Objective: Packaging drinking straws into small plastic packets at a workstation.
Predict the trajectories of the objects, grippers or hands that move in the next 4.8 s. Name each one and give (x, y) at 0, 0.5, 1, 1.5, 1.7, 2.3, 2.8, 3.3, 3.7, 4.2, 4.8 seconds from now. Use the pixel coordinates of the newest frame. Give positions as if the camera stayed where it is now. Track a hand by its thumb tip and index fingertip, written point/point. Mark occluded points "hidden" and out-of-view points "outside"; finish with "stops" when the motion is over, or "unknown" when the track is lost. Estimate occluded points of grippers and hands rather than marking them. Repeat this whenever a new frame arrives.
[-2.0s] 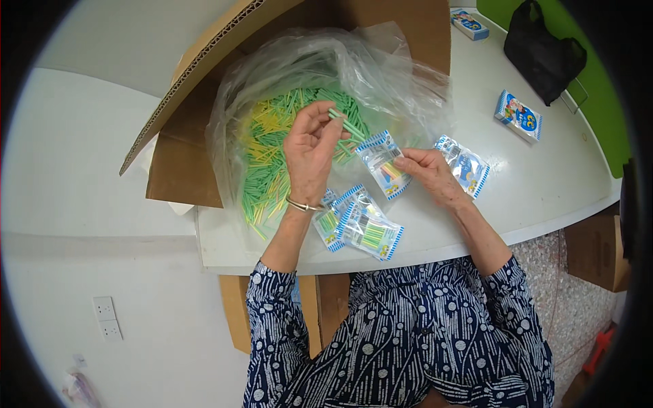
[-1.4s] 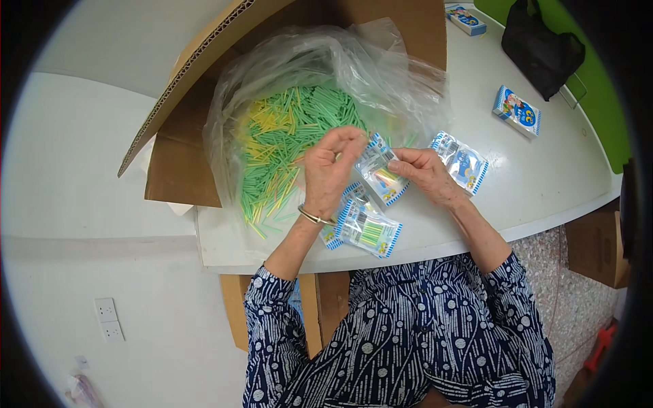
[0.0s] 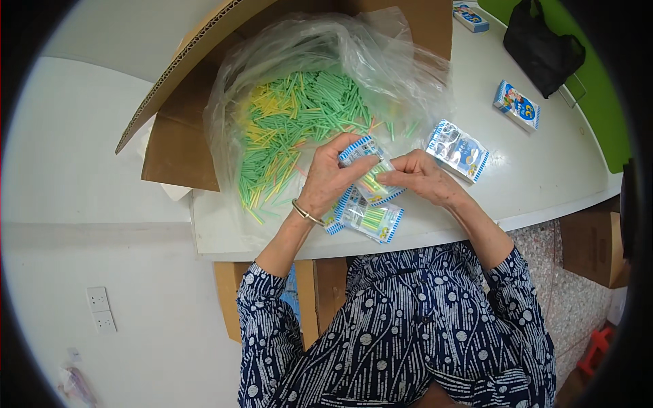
blue-edged plastic packet with mixed-colour straws: (369, 170) (360, 184) (381, 188) (339, 196) (335, 197) hidden hidden hidden hidden hidden hidden
blue-edged plastic packet with green straws: (371, 216) (371, 216) (358, 209) (362, 223) (358, 218) (363, 177) (341, 189) stops
blue-edged plastic packet: (457, 151) (457, 151) (457, 151) (457, 151) (457, 151) (457, 151) (457, 145) (401, 177) (374, 192) (375, 180) (379, 175)
left hand: (374, 159)/(371, 148) (365, 173)/(359, 157) (338, 214)/(324, 195) (337, 223)/(323, 208) (331, 221)/(324, 209) (378, 198)/(376, 175) (398, 200)/(393, 170) (364, 186)/(361, 179) (314, 187)/(313, 179) (273, 102)/(283, 81) (290, 98)/(293, 80)
right hand: (382, 181)/(377, 183) (372, 188)/(371, 194) (392, 193)/(391, 195) (370, 228)/(370, 220) (367, 224)/(366, 216) (387, 176)/(389, 163) (469, 140)/(473, 130) (379, 186)/(385, 166) (334, 188)/(342, 183) (343, 171)/(357, 171) (355, 165)/(367, 167)

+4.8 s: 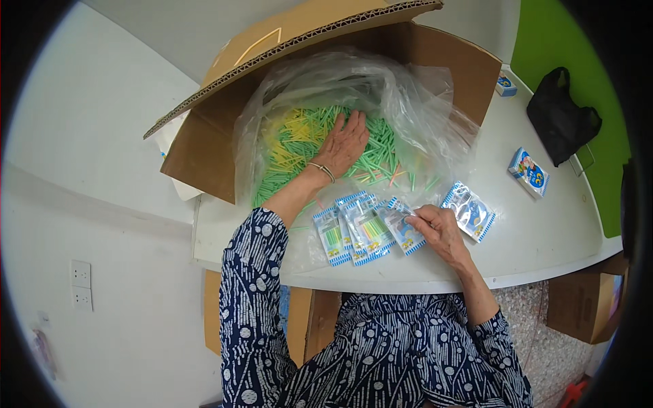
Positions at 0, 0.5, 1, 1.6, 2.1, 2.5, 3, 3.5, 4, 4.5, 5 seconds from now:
blue-edged plastic packet: (402, 225) (410, 232) (388, 160) (370, 182) (383, 214) (391, 216) (388, 225) (391, 229) (392, 230) stops
bunch of green straws: hidden (329, 118) (346, 162) (314, 161) (345, 169) (357, 177) (347, 182) (357, 197) (349, 193) (364, 206) (359, 204)
left hand: (356, 145)/(362, 129) (330, 137)/(329, 130) (362, 165)/(364, 161) (300, 142)/(314, 145) (338, 138)/(358, 153) (360, 157)/(380, 167) (343, 159)/(364, 168) (357, 174)/(376, 182) (347, 172)/(361, 180) (369, 187)/(383, 190) (357, 185)/(373, 185)
right hand: (411, 221)/(417, 223) (421, 227)/(420, 241) (387, 160)/(379, 153) (381, 179)/(374, 180) (393, 211)/(387, 216) (398, 209)/(393, 215) (393, 218)/(401, 229) (395, 220)/(391, 224) (398, 226)/(394, 229) (395, 234)/(390, 236) (398, 232)/(394, 235)

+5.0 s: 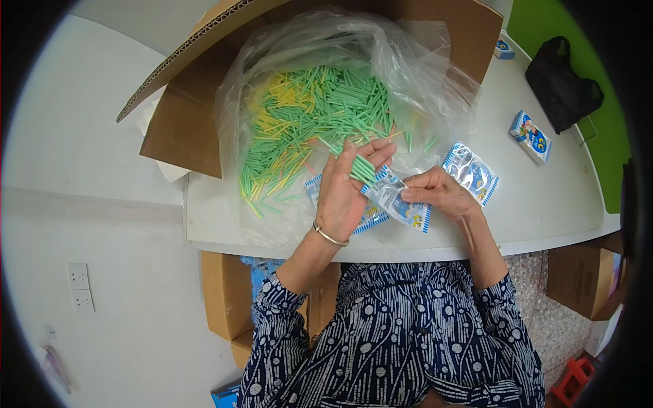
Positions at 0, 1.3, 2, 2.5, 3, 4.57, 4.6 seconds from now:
blue-edged plastic packet: (397, 200) (426, 131) (403, 179) (408, 181) (394, 187) (384, 194) (386, 193)
bunch of green straws: (354, 163) (387, 131) (371, 127) (381, 131) (401, 192) (391, 198) (393, 198)
a few green straws: hidden hidden hidden hidden hidden (295, 155) (308, 152)
left hand: (349, 140)/(370, 140) (403, 125)/(412, 120) (364, 101)/(387, 118) (381, 106)/(408, 123) (353, 146)/(357, 129) (298, 172)/(293, 151) (311, 159)/(302, 138)
right hand: (403, 197)/(397, 201) (438, 133)/(424, 125) (414, 172)/(407, 180) (418, 175)/(409, 179) (411, 182)/(405, 186) (401, 192)/(399, 195) (402, 191)/(399, 194)

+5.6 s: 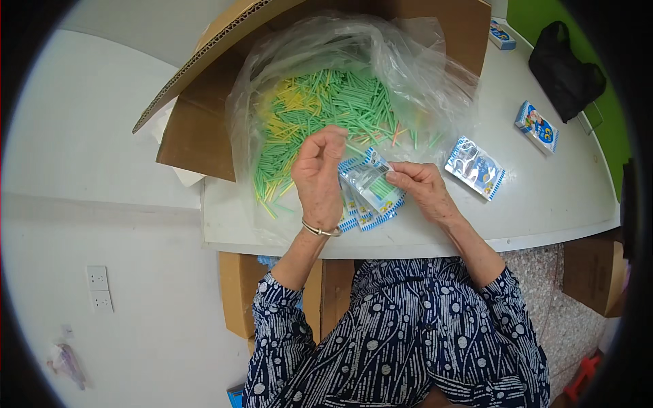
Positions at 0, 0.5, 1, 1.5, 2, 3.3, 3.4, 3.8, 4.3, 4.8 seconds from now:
blue-edged plastic packet: (374, 182) (378, 177) (367, 185) (367, 194) (375, 195) stops
blue-edged plastic packet: (474, 167) (474, 167) (474, 167) (474, 167) (474, 173) (410, 176) (409, 176) (411, 176) (408, 178) (413, 183)
bunch of green straws: (382, 188) (384, 183) (372, 191) (370, 202) (375, 200) stops
left hand: (342, 140)/(347, 135) (353, 163)/(354, 148) (364, 182)/(364, 169) (361, 201)/(350, 176) (389, 190)/(378, 163) (397, 162)/(392, 159) (397, 163)/(392, 159) (394, 181)/(388, 156) (391, 170)/(387, 158) (406, 190)/(405, 175)
right hand: (389, 178)/(381, 169) (397, 174)/(384, 166) (377, 196)/(368, 191) (423, 179)/(429, 158) (482, 165)/(483, 161) (414, 170)/(419, 177) (414, 170)/(418, 177) (417, 169)/(410, 173) (415, 172)/(413, 176) (419, 176)/(420, 179)

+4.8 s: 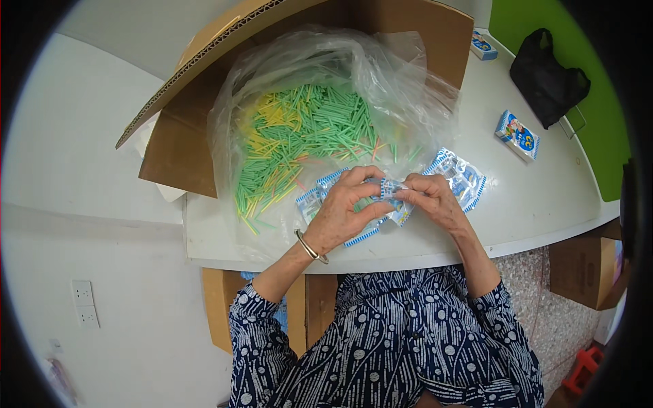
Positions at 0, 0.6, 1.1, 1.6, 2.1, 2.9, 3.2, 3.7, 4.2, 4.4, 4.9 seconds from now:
blue-edged plastic packet: (394, 201) (392, 192) (400, 181) (399, 183) (404, 179) (398, 187) (400, 187) (394, 187) (383, 199) (388, 197) (350, 213)
blue-edged plastic packet: (458, 178) (458, 178) (458, 178) (458, 178) (458, 178) (458, 178) (458, 178) (458, 178) (458, 178) (458, 178) (441, 180)
bunch of green straws: hidden hidden hidden hidden (328, 110) (370, 149) (372, 150) (392, 194) (385, 204) (389, 204) (352, 218)
left hand: (387, 211)/(386, 196) (312, 135)/(312, 123) (335, 104)/(343, 88) (329, 102)/(334, 91) (344, 92)/(357, 99) (405, 147)/(415, 147) (405, 154)/(416, 150) (405, 185)/(406, 155) (403, 197)/(402, 173) (404, 198)/(402, 175) (339, 213)/(336, 193)
right hand: (400, 196)/(401, 198) (403, 188)/(404, 193) (417, 172)/(415, 176) (419, 178)/(420, 189) (429, 179)/(423, 186) (420, 185)/(416, 190) (423, 184)/(422, 192) (425, 194)/(417, 190) (401, 221)/(399, 219) (407, 217)/(401, 215) (427, 193)/(440, 172)

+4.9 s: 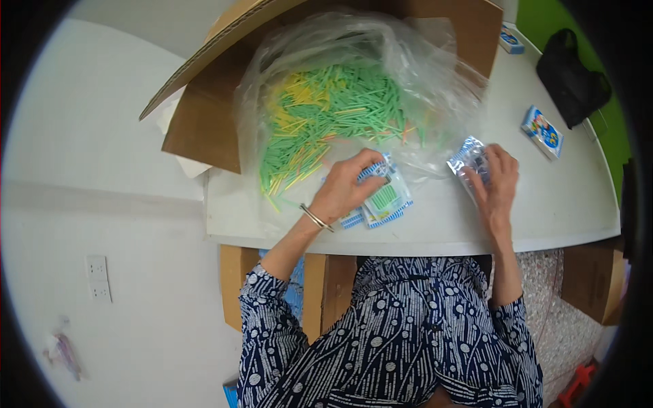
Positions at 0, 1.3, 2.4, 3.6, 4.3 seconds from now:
blue-edged plastic packet: (473, 166) (480, 168) (429, 173) (428, 185) (419, 191)
bunch of green straws: hidden hidden (324, 130) (407, 134) (401, 123)
left hand: (383, 182)/(381, 162) (255, 166)/(257, 152) (322, 116)/(330, 117) (412, 126)/(418, 124) (399, 109)/(412, 110)
right hand: (469, 171)/(482, 151) (485, 159)/(493, 150) (439, 158)/(444, 140) (438, 162)/(439, 136) (433, 171)/(440, 184)

